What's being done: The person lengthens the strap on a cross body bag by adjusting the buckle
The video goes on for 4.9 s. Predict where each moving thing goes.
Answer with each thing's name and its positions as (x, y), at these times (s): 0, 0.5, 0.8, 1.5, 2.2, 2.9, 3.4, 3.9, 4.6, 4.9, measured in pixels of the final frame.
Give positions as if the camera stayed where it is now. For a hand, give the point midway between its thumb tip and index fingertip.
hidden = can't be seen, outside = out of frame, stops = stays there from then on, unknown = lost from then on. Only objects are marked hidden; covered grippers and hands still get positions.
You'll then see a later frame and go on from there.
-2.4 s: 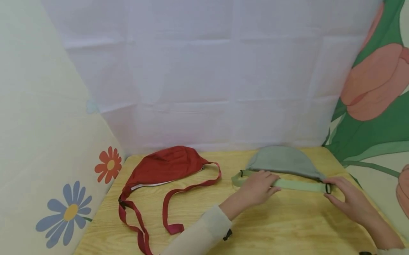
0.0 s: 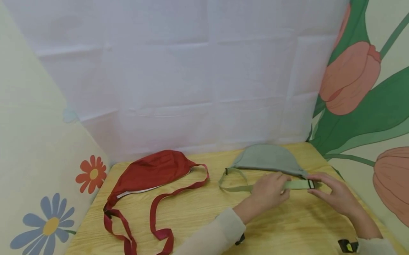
light green cross body bag: (268, 159) (268, 159) (267, 159) (266, 159) (262, 160) (260, 159) stops
left hand: (275, 183) (279, 183) (280, 184) (280, 183) (265, 186) (260, 184) (262, 186) (259, 184) stops
right hand: (292, 183) (293, 183) (293, 183) (291, 182) (274, 185) (268, 185) (266, 185) (267, 183) stops

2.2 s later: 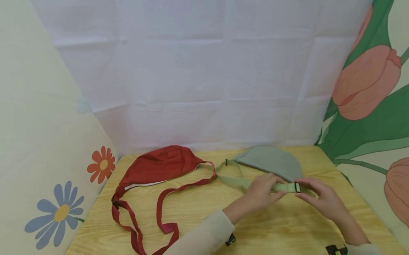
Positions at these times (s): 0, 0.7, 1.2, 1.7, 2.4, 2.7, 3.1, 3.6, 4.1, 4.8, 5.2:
left hand: (271, 187) (267, 185) (269, 187) (266, 185) stops
right hand: (281, 187) (275, 187) (273, 187) (274, 185) stops

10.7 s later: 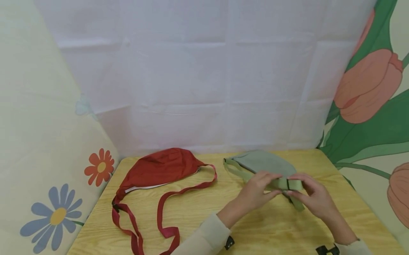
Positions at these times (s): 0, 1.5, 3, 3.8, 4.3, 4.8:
right hand: (274, 185) (271, 185) (278, 182) (276, 178) (283, 180) (284, 179)

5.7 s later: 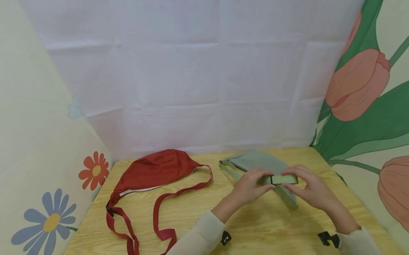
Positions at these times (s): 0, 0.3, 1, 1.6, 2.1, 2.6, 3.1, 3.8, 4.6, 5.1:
left hand: (260, 179) (257, 178) (258, 178) (258, 179) (254, 178) (252, 177) (252, 177) (252, 176) stops
right hand: (267, 179) (273, 177) (264, 176) (264, 180) (276, 177) (272, 173) (259, 178) (266, 175) (275, 170) (266, 172)

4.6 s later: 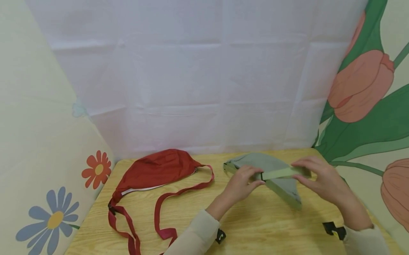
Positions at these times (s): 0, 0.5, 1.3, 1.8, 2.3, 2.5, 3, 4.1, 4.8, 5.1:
light green cross body bag: (265, 164) (264, 164) (264, 164) (264, 163) (265, 164) (265, 165) (266, 165) (268, 167) (273, 169) (273, 169)
left hand: (250, 176) (250, 175) (252, 171) (250, 168) (249, 167) (249, 167) (249, 167) (247, 168) (241, 166) (239, 165)
right hand: (276, 171) (267, 173) (265, 178) (264, 180) (265, 186) (267, 191) (272, 197) (286, 189) (298, 185) (302, 182)

